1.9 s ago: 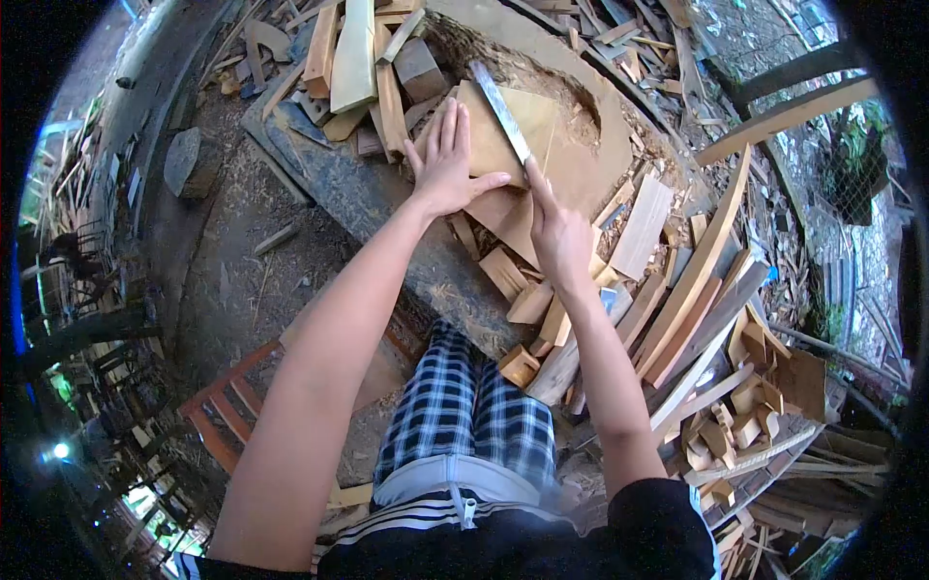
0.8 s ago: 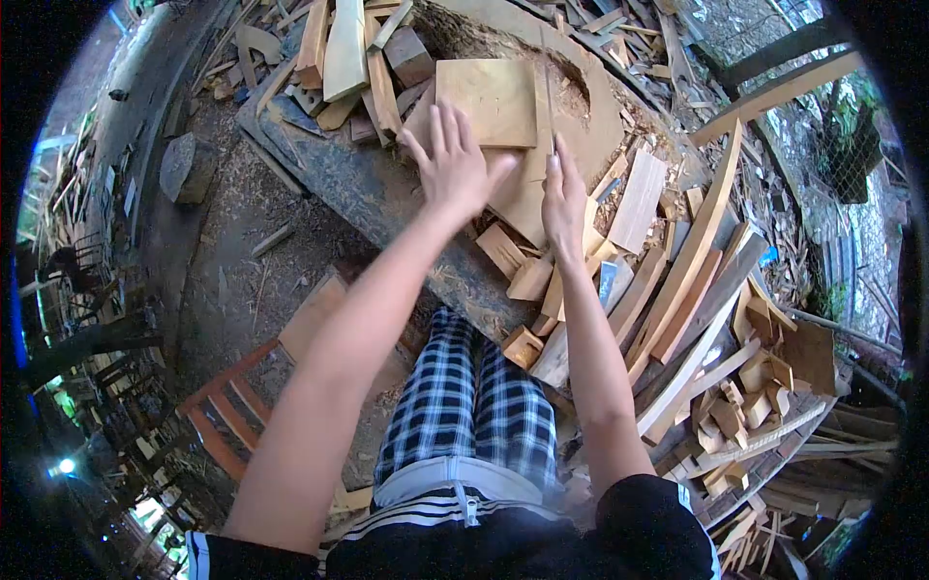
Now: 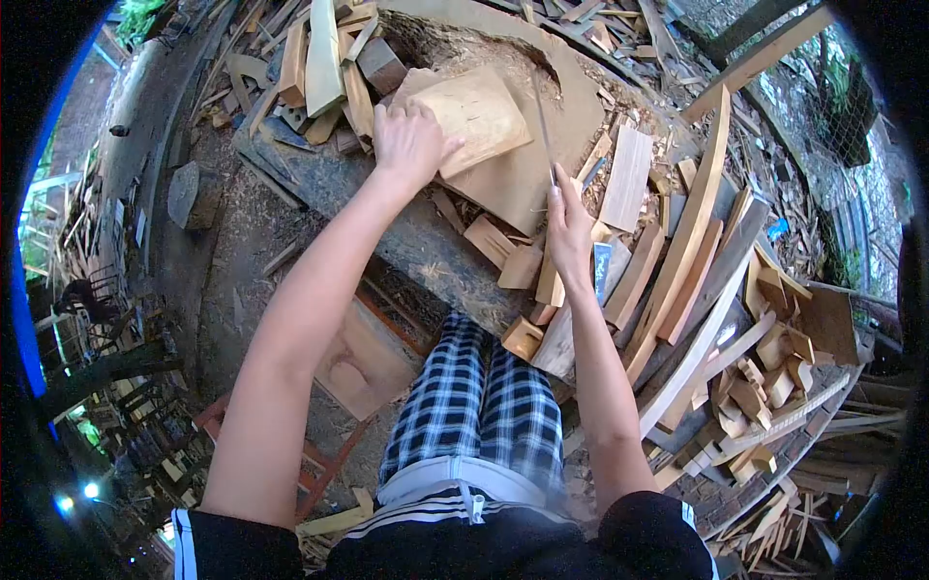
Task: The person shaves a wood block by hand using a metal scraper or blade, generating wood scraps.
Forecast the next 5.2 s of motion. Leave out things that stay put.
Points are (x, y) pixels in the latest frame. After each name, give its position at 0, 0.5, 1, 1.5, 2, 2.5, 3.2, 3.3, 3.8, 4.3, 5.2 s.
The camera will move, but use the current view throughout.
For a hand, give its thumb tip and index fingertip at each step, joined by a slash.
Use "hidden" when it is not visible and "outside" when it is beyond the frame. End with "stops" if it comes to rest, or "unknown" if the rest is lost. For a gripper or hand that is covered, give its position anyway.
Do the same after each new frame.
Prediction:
square light wood block: (469, 120) (456, 129) (453, 136) (441, 139) (446, 137) (451, 135) hidden hidden hidden (454, 133) (443, 120)
long metal blade: (543, 119) (487, 94) (450, 113) (458, 71) (474, 66) (455, 108) (466, 66) (467, 81) (446, 112) (453, 93) (484, 90)
left hand: (456, 138)/(421, 103) (472, 188)/(443, 103) (466, 188)/(414, 120) (469, 188)/(418, 120) unknown
right hand: (554, 189)/(558, 169) (510, 172)/(513, 141) (503, 186)/(488, 156) (504, 140)/(490, 110) (505, 135)/(497, 106) (498, 181)/(488, 152) (502, 132)/(493, 104) (503, 156)/(491, 126) (495, 176)/(482, 141) (497, 175)/(484, 144) (509, 174)/(509, 138)

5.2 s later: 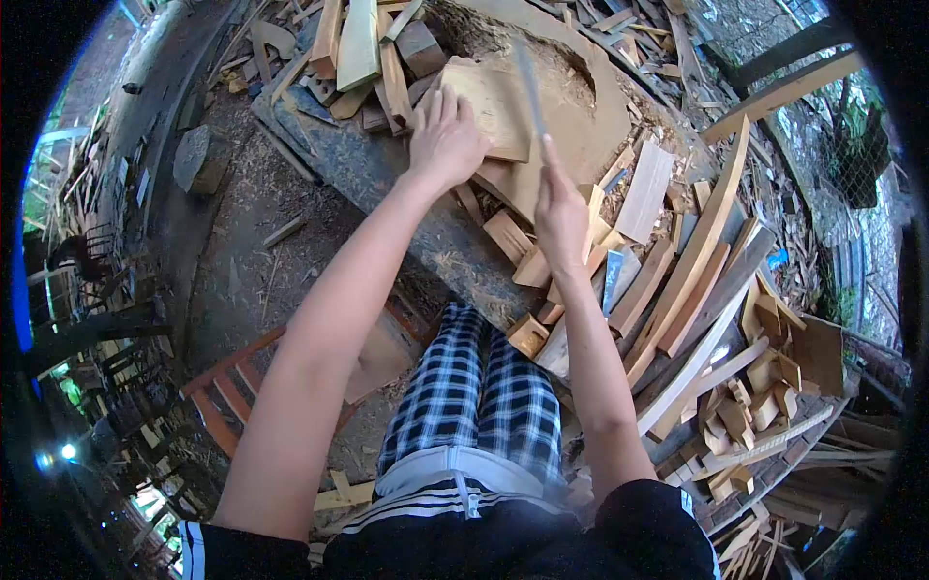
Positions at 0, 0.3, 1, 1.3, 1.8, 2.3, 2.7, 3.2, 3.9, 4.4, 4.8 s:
long metal blade: (530, 88) (504, 62) (478, 92) (501, 56) (491, 97) (485, 93) (503, 36) (478, 68) (489, 41) (472, 66) (470, 62)
left hand: (488, 144)/(463, 91) (492, 144)/(461, 94) (489, 146)/(462, 94) (490, 146)/(464, 93) (488, 147)/(463, 94) (487, 148)/(464, 95) (506, 153)/(472, 103) (495, 175)/(452, 74) (504, 166)/(452, 76) (502, 160)/(448, 75) unknown
right hand: (543, 174)/(548, 139) (541, 137)/(531, 103) (520, 167)/(513, 137) (532, 129)/(529, 100) (528, 157)/(521, 126) (526, 167)/(522, 137) (538, 102)/(528, 73) (525, 139)/(503, 108) (527, 105)/(511, 75) (525, 135)/(505, 103) (525, 125)/(504, 94)

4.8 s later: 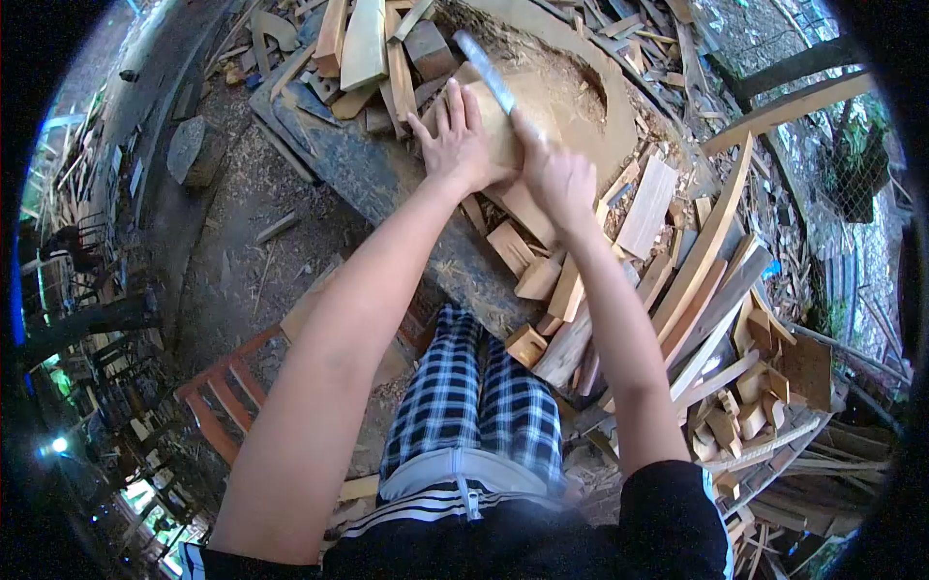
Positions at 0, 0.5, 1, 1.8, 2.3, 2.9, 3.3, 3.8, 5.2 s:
square light wood block: (483, 124) (483, 125) (489, 123) (498, 120) (511, 136) stops
long metal blade: (485, 71) (489, 46) (512, 54) (536, 80) (515, 107) (540, 79) (545, 87) (558, 84) (549, 67)
right hand: (538, 141)/(518, 107) (525, 112)/(506, 84) (546, 120)/(532, 86) (555, 162)/(553, 125) (544, 189)/(538, 155) (560, 168)/(554, 133) (568, 162)/(561, 130) (579, 157)/(586, 124) (568, 133)/(566, 110)

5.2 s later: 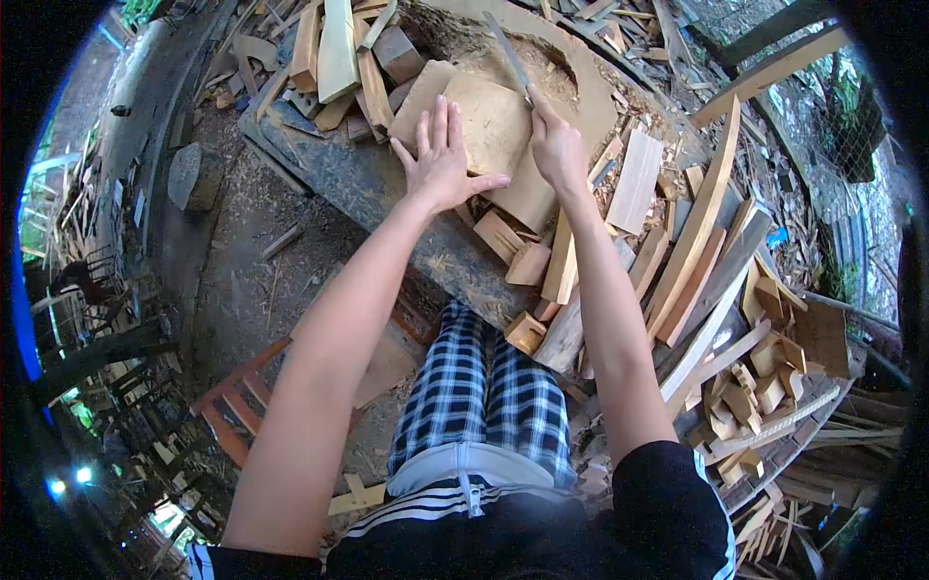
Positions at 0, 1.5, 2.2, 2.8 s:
long metal blade: (508, 52) (472, 99) (505, 57) (492, 53)
left hand: (506, 184)/(447, 102) (448, 106)/(429, 78) (450, 105)/(432, 78) (469, 98)/(465, 62)
right hand: (536, 114)/(532, 92) (508, 183)/(495, 145) (522, 136)/(518, 103) (517, 123)/(511, 91)

